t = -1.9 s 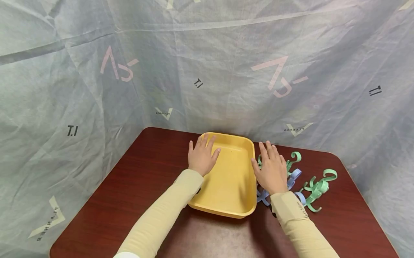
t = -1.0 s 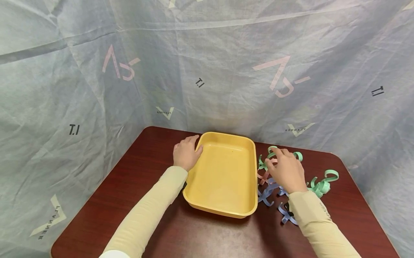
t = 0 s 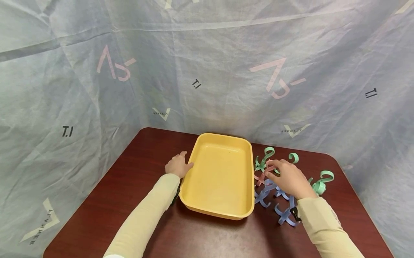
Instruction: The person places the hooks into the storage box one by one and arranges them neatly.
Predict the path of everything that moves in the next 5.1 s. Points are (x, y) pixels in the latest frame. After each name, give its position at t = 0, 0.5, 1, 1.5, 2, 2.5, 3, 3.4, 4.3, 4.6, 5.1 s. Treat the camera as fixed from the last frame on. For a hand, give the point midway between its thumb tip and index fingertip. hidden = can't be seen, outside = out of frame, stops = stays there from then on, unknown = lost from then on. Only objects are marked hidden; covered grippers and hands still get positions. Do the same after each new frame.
blue plastic hook: (265, 193) (265, 193) (265, 193) (265, 193) (264, 192) (264, 191) (266, 187) (265, 180) (252, 169) (248, 165) (237, 160)
left hand: (190, 158) (189, 166) (189, 170) (191, 172) stops
right hand: (267, 170) (265, 178) (265, 182) (266, 185) (267, 185) (266, 183) (268, 177) (269, 169) (256, 155) (252, 153) (244, 150)

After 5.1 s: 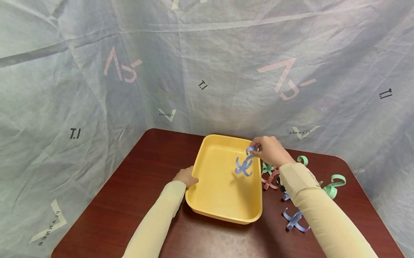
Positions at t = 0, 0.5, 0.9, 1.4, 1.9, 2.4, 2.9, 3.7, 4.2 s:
blue plastic hook: (245, 163) (230, 160) (223, 157) (219, 157) (215, 158) stops
right hand: (252, 153) (238, 151) (229, 148) (223, 147) (220, 147) (219, 147) (219, 146) (220, 147) (230, 147)

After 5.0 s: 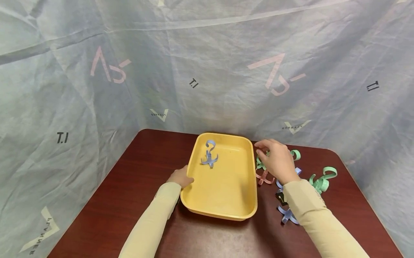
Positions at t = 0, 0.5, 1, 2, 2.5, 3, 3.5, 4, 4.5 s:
blue plastic hook: (287, 214) (287, 214) (287, 214) (293, 210) (284, 208) (277, 199) (274, 190) (269, 177) (257, 160)
right hand: (257, 149) (277, 157) (287, 172) (301, 198) (291, 197) (284, 191) (281, 180) (276, 165) (265, 147)

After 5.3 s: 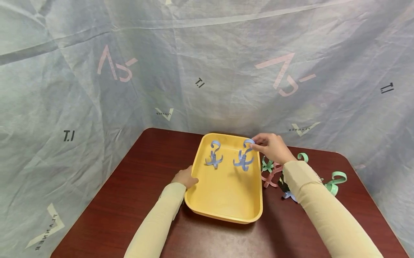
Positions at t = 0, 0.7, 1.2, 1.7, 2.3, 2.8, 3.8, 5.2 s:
blue plastic hook: (244, 158) (234, 157) (231, 158) stops
right hand: (251, 145) (240, 146) (234, 148) (233, 149) (235, 147) (237, 146) (257, 147) (280, 162)

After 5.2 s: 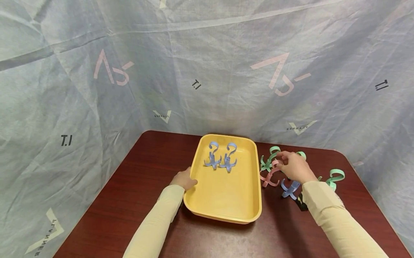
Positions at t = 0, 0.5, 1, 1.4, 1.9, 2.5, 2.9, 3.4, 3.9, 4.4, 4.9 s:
pink plastic hook: (270, 176) (270, 175) (269, 175) (270, 175) (272, 171) (269, 161) (263, 155) (252, 151) (249, 152) (249, 155) (246, 159)
right hand: (277, 161) (277, 166) (277, 166) (274, 163) (277, 159) (275, 147) (269, 141) (263, 138) (260, 140) (257, 145) (252, 149)

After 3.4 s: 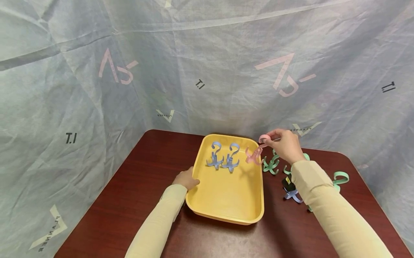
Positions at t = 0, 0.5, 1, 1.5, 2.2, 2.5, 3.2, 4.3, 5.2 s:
pink plastic hook: (256, 152) (252, 153) (252, 157) (249, 160) stops
right hand: (266, 139) (263, 141) (260, 146) (255, 149) (254, 150) (255, 150) (259, 147) (290, 147) (309, 168)

